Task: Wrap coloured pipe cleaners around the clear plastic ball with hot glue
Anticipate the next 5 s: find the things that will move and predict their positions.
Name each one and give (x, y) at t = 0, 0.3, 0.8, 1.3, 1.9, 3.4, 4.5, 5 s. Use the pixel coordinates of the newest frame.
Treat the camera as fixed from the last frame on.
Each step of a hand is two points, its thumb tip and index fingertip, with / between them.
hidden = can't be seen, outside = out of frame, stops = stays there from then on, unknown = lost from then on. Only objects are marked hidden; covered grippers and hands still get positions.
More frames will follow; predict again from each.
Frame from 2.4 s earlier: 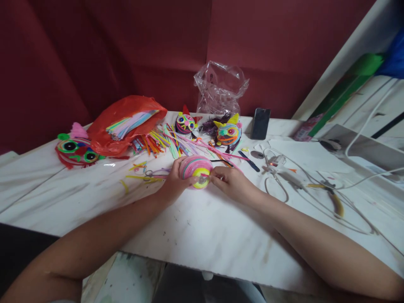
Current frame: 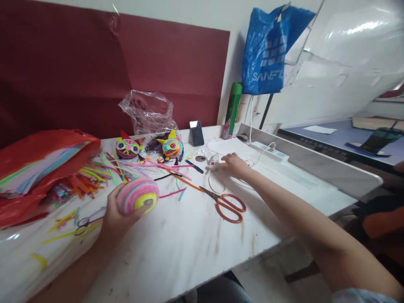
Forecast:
white hot glue gun: (219, 167) (214, 168) (192, 188) (178, 212) (176, 212) (177, 210) (182, 205) (183, 204)
left hand: (147, 203)/(123, 185) (143, 203)/(122, 187) (143, 203)/(127, 189) stops
right hand: (223, 167)/(222, 164) (217, 171)/(217, 172) (195, 195)/(191, 198) (183, 221)/(185, 223) (182, 220)/(186, 224) (183, 219)/(189, 223) (185, 216)/(187, 220) (185, 216)/(186, 220)

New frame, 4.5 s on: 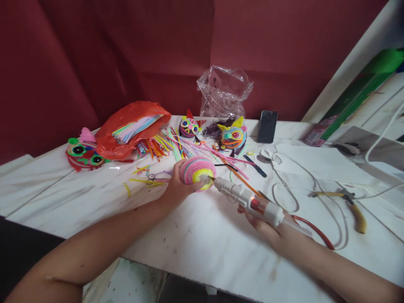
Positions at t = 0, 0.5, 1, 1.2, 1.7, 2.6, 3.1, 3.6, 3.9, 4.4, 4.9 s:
ball wrapped in coloured pipe cleaners: (198, 173) (197, 174) (195, 169) (187, 161) (183, 157) (198, 175) (200, 177) (203, 181) stops
white hot glue gun: (249, 200) (249, 200) (260, 195) (286, 161) (289, 177) (295, 189) stops
short dark pink pipe cleaner: (229, 186) (229, 186) (229, 186) (229, 186) (229, 186) (208, 185) (209, 182) (213, 189) (211, 187) stops
left hand: (204, 182)/(188, 161) (203, 181)/(189, 161) (198, 175)/(185, 158) (189, 164)/(179, 154) (184, 159)/(176, 152) (203, 185)/(189, 161) (205, 188)/(191, 163) (210, 194)/(194, 164) (210, 193)/(194, 165) (208, 190)/(194, 165) (204, 186)/(192, 165)
right hand: (247, 213)/(246, 218) (247, 213)/(244, 217) (255, 204)/(251, 203) (282, 175)/(281, 173) (289, 177)/(294, 178) (218, 185)/(218, 189) (221, 184)/(215, 187) (216, 187)/(218, 195) stops

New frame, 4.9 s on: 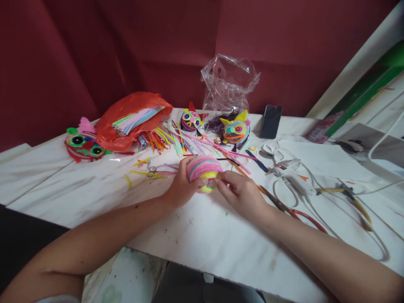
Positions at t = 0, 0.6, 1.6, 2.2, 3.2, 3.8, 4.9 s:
left hand: (206, 178)/(194, 158) (208, 179)/(192, 159) (211, 182)/(194, 160) (209, 179)/(192, 159) (208, 181)/(195, 159) (212, 184)/(196, 160) (213, 184)/(195, 160)

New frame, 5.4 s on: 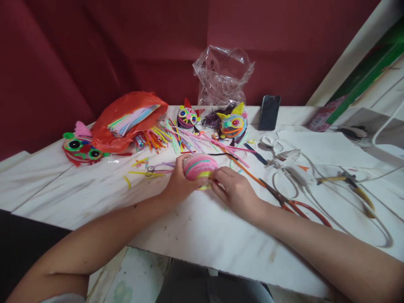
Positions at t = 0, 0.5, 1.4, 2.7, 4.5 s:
ball wrapped in coloured pipe cleaners: (201, 170) (199, 169) (199, 168) (200, 170) (194, 164)
white hot glue gun: (300, 174) (300, 174) (300, 174) (300, 174) (278, 150)
short dark pink pipe cleaner: (211, 178) (208, 176) (211, 175) (212, 176) (202, 156)
left hand: (207, 179)/(190, 157) (203, 174)/(188, 157) (207, 175)/(189, 155) (208, 177)/(190, 157) (195, 162)/(186, 154)
right hand: (211, 180)/(212, 186) (214, 181)/(205, 182) (215, 177)/(212, 180) (216, 175)/(215, 180) (276, 162)/(269, 166)

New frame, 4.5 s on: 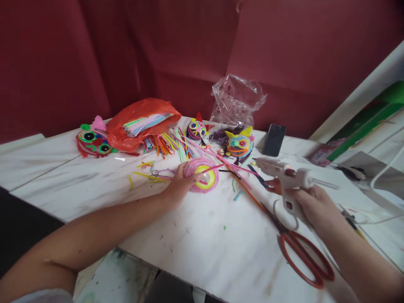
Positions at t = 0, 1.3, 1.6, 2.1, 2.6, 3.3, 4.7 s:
white hot glue gun: (286, 177) (254, 205) (254, 205) (253, 205) (252, 206) (254, 206) hidden
short dark pink pipe cleaner: (210, 168) (218, 173) (218, 174) (217, 172) (215, 170) (218, 172) (214, 170)
left hand: (203, 173)/(194, 164) (207, 180)/(195, 165) (208, 180)/(196, 164) (207, 178)/(195, 164) stops
right hand: (282, 188)/(274, 190) (249, 218)/(247, 219) stops

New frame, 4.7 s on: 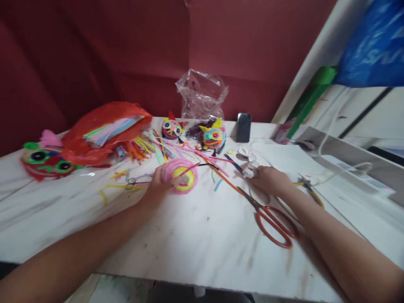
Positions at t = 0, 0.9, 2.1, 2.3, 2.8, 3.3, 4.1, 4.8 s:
short dark pink pipe cleaner: (189, 168) (192, 183) (194, 184) (194, 185) (195, 185) (194, 186) (193, 185) (196, 186)
left hand: (182, 176)/(172, 166) (186, 185)/(172, 167) (189, 188)/(172, 167) (189, 189)/(173, 167) (190, 188)/(174, 168) (192, 189)/(173, 170) (189, 185)/(172, 168) (192, 190)/(176, 168)

